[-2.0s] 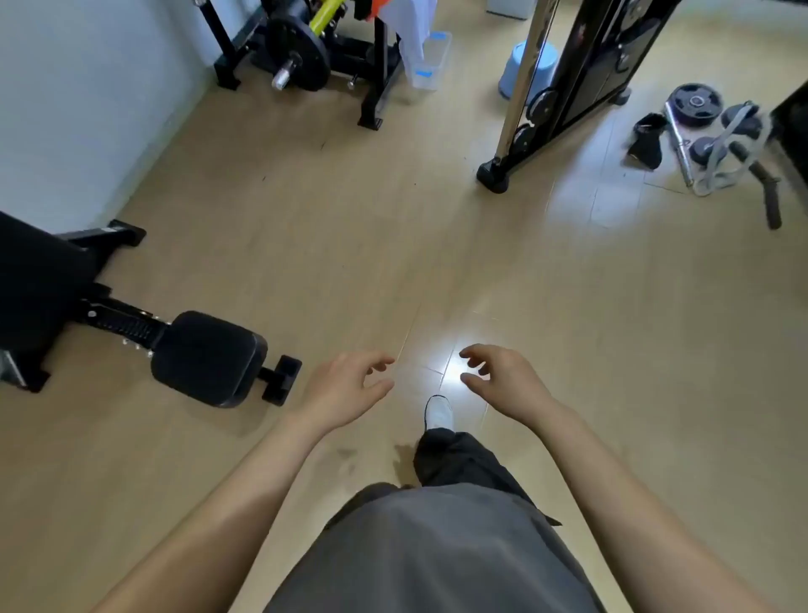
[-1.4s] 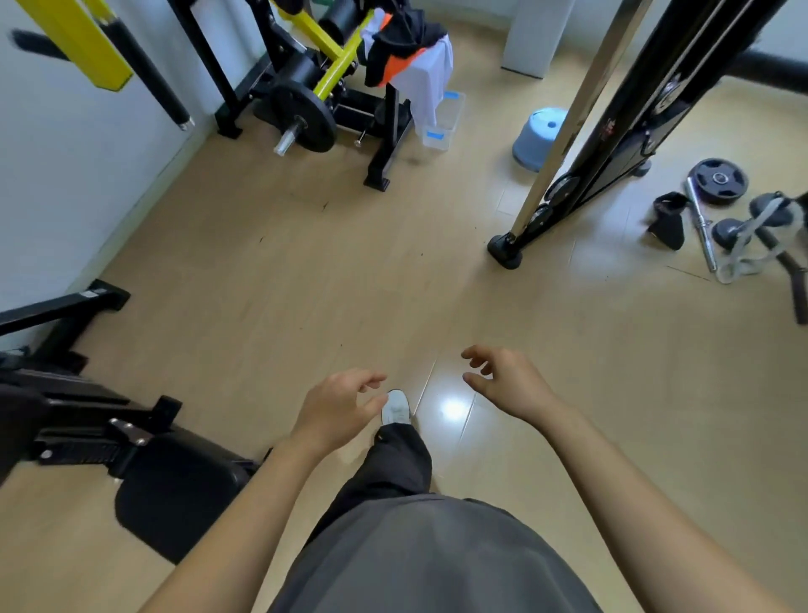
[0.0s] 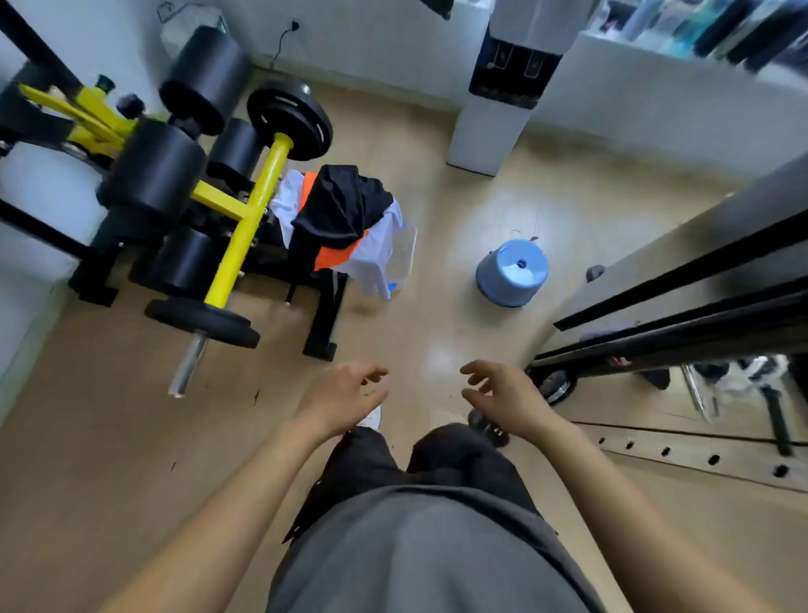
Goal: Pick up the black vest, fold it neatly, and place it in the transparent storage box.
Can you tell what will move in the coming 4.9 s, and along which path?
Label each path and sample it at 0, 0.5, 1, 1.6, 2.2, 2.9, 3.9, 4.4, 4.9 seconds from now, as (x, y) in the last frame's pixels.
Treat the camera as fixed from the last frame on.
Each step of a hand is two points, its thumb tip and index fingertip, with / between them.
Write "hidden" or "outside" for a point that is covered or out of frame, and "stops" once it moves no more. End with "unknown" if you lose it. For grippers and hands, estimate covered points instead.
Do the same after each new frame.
black mesh vest: (345, 206) (345, 206) (345, 206) (345, 206) (354, 157) (424, 218) (420, 239) (431, 236) (440, 219)
left hand: (385, 388)/(387, 371) (433, 250)/(432, 245) (383, 162)/(375, 166) (337, 181)/(316, 190) (344, 105)/(350, 102) (400, 239)/(401, 232) (425, 217)/(413, 223) (434, 206)/(433, 208) (440, 212)/(440, 215)
right hand: (465, 391)/(461, 373) (495, 234)/(489, 229) (449, 132)/(441, 132) (370, 128)/(362, 133) (367, 112)/(337, 113) (441, 157)/(438, 159) (415, 220)/(412, 222) (440, 208)/(438, 204) (439, 185)/(441, 182)

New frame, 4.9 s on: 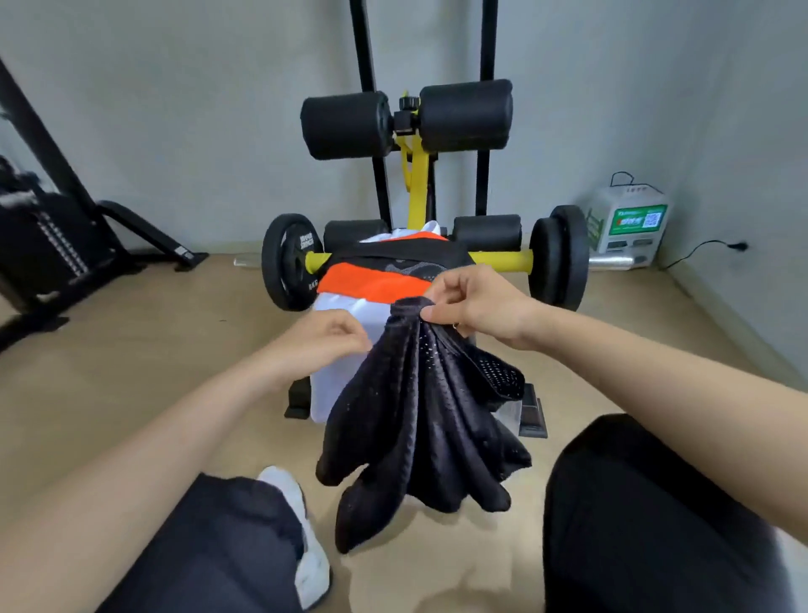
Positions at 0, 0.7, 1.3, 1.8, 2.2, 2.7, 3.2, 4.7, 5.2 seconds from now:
black mesh vest: (419, 417) (432, 366) (407, 372) (448, 370) (451, 364) (403, 368) (415, 361) (422, 383) (422, 352)
left hand: (370, 345)/(365, 351) (422, 314)/(428, 316) (402, 269)/(415, 274) (426, 280)/(437, 291) (421, 280)/(423, 293) (389, 241)/(394, 242) (396, 265)/(385, 251) (330, 290)/(331, 291) (323, 249)/(330, 238)
right hand: (424, 315)/(430, 313) (460, 252)/(445, 231) (412, 314)/(409, 306) (450, 258)/(452, 261) (474, 266)/(479, 272) (412, 289)/(420, 287) (424, 263)/(431, 280) (485, 297)/(491, 292) (491, 233)/(500, 243)

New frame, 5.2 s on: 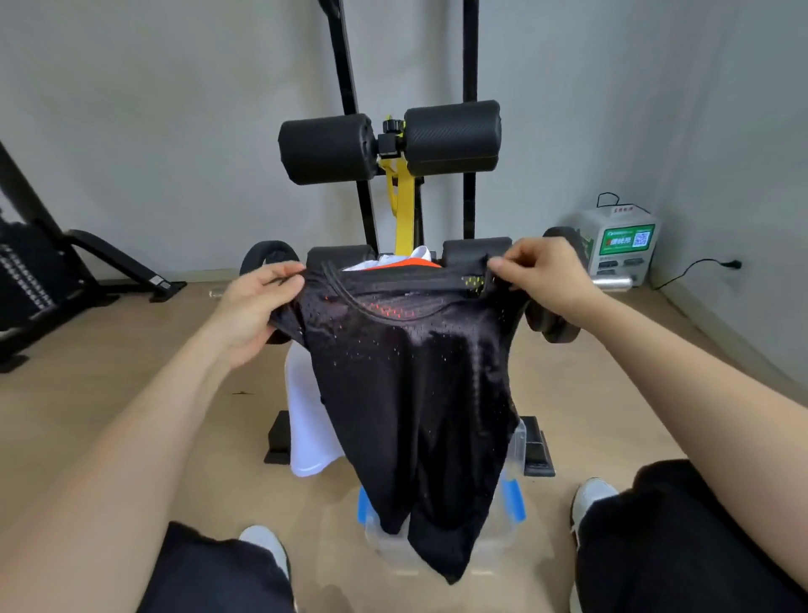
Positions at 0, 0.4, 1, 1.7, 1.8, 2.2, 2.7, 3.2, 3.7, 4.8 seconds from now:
black mesh vest: (417, 398) (412, 426) (392, 399) (382, 344) (381, 339) (376, 331) (378, 343) (381, 347) (389, 331) (403, 334)
left hand: (299, 283)/(308, 270) (314, 332)/(313, 330) (287, 303)/(287, 306) (305, 238)/(300, 243) (308, 233)/(302, 238) (295, 209)/(294, 216) (303, 255)/(306, 255) (322, 305)/(323, 308) (414, 381)/(420, 355) (419, 395)/(418, 363)
right hand: (491, 261)/(502, 271) (492, 294)/(492, 301) (464, 257)/(467, 266) (426, 203)/(428, 209) (424, 201)/(425, 207) (415, 190)/(415, 197) (442, 237)/(439, 238) (470, 286)/(463, 285) (460, 390)/(472, 383) (502, 383)/(510, 391)

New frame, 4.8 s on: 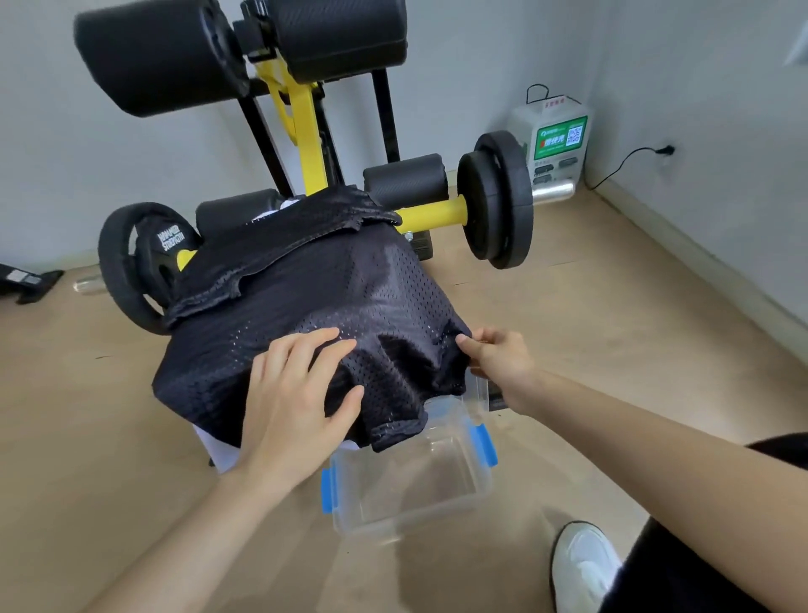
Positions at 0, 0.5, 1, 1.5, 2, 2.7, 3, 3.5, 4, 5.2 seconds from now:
black mesh vest: (322, 310) (296, 334) (287, 325) (284, 328) (283, 329) (290, 331) (293, 312) (320, 298) (305, 306) (260, 319)
left hand: (355, 388)/(347, 346) (433, 385)/(419, 378) (361, 372)/(379, 373) (384, 410)/(374, 361) (352, 374)/(360, 366) (382, 388)/(372, 409) (313, 351)/(293, 387) (298, 226)/(297, 227) (289, 307)/(288, 270) (192, 370)/(195, 365)
right hand: (456, 341)/(466, 349) (427, 358)/(410, 337) (392, 409)/(364, 360) (399, 375)/(406, 370) (393, 389)/(358, 356) (386, 263)/(396, 273) (396, 219)/(407, 237) (423, 193)/(427, 203) (388, 214)/(389, 207) (256, 282)/(262, 288)

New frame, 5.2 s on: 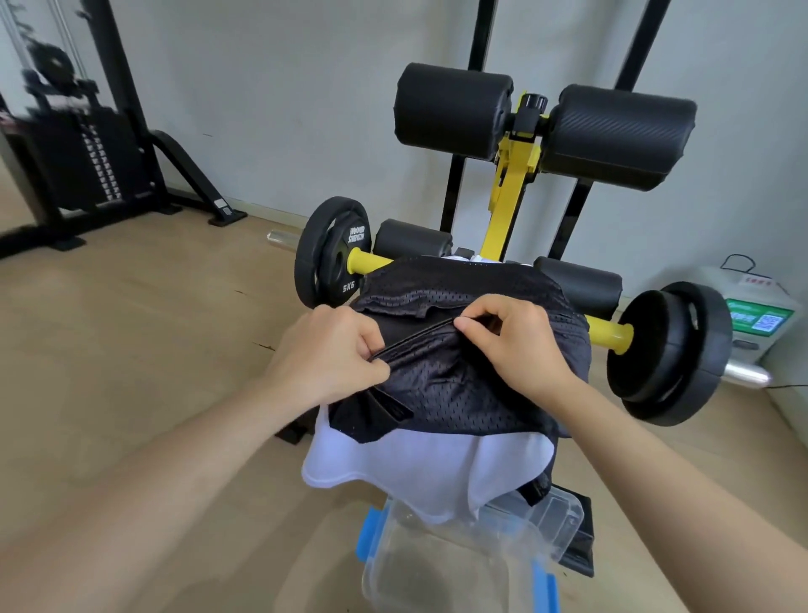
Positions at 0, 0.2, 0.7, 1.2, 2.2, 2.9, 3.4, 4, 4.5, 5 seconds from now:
black mesh vest: (448, 354) (444, 351) (428, 344) (451, 332) (449, 343) (459, 341) (482, 316) (494, 334) (493, 319) (476, 305)
left hand: (374, 365)/(378, 363) (327, 343)/(340, 345) (322, 277)/(328, 279) (319, 361)/(310, 390) (286, 362)/(273, 347) (418, 408)/(411, 385) (399, 330)/(404, 331) (394, 318)/(400, 327) (409, 260)/(411, 263) (409, 246)/(412, 242)
right hand: (460, 320)/(462, 328) (463, 309)/(464, 316) (461, 306)/(463, 295) (380, 381)/(381, 328) (386, 388)/(386, 332) (470, 426)/(470, 375) (522, 377)/(511, 357) (603, 351)/(595, 361) (600, 296)/(584, 294) (562, 264)/(551, 255)

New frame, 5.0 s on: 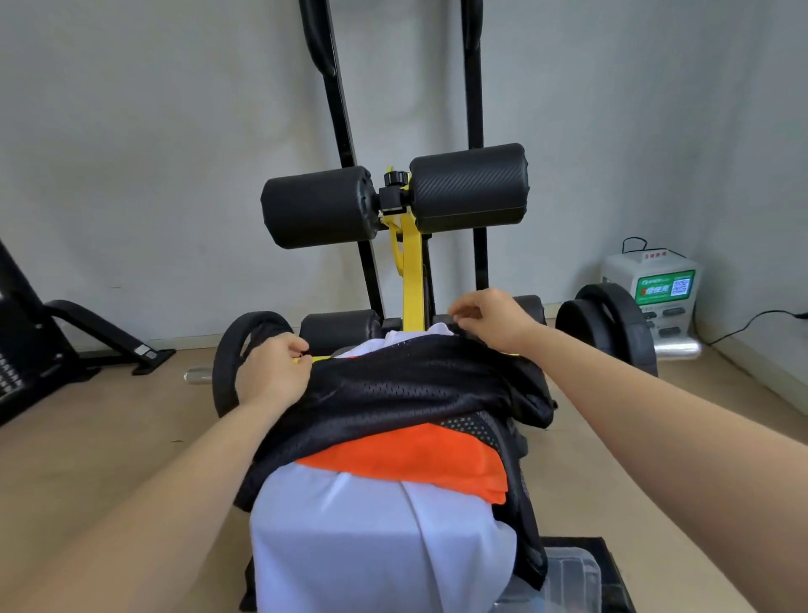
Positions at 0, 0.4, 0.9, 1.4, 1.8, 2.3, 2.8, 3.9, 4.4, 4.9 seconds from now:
black mesh vest: (398, 389) (411, 386) (418, 375) (398, 443) (394, 451) (398, 452) (408, 454) (414, 461) (373, 463) (338, 486)
left hand: (309, 354)/(313, 348) (426, 417)/(427, 389) (390, 388)/(396, 390) (439, 504)/(432, 483) (544, 497)/(526, 450) (561, 428)/(556, 431) (595, 496)/(599, 468) (482, 533)/(453, 449) (318, 512)/(316, 456) (260, 468)/(265, 435)
right hand: (463, 319)/(451, 313) (509, 405)/(503, 373) (540, 379)/(524, 371) (557, 468)/(562, 463) (555, 469)/(544, 478) (599, 413)/(572, 432) (579, 445)/(555, 411) (543, 383)/(518, 338) (382, 398)/(357, 353) (291, 512)/(271, 416)

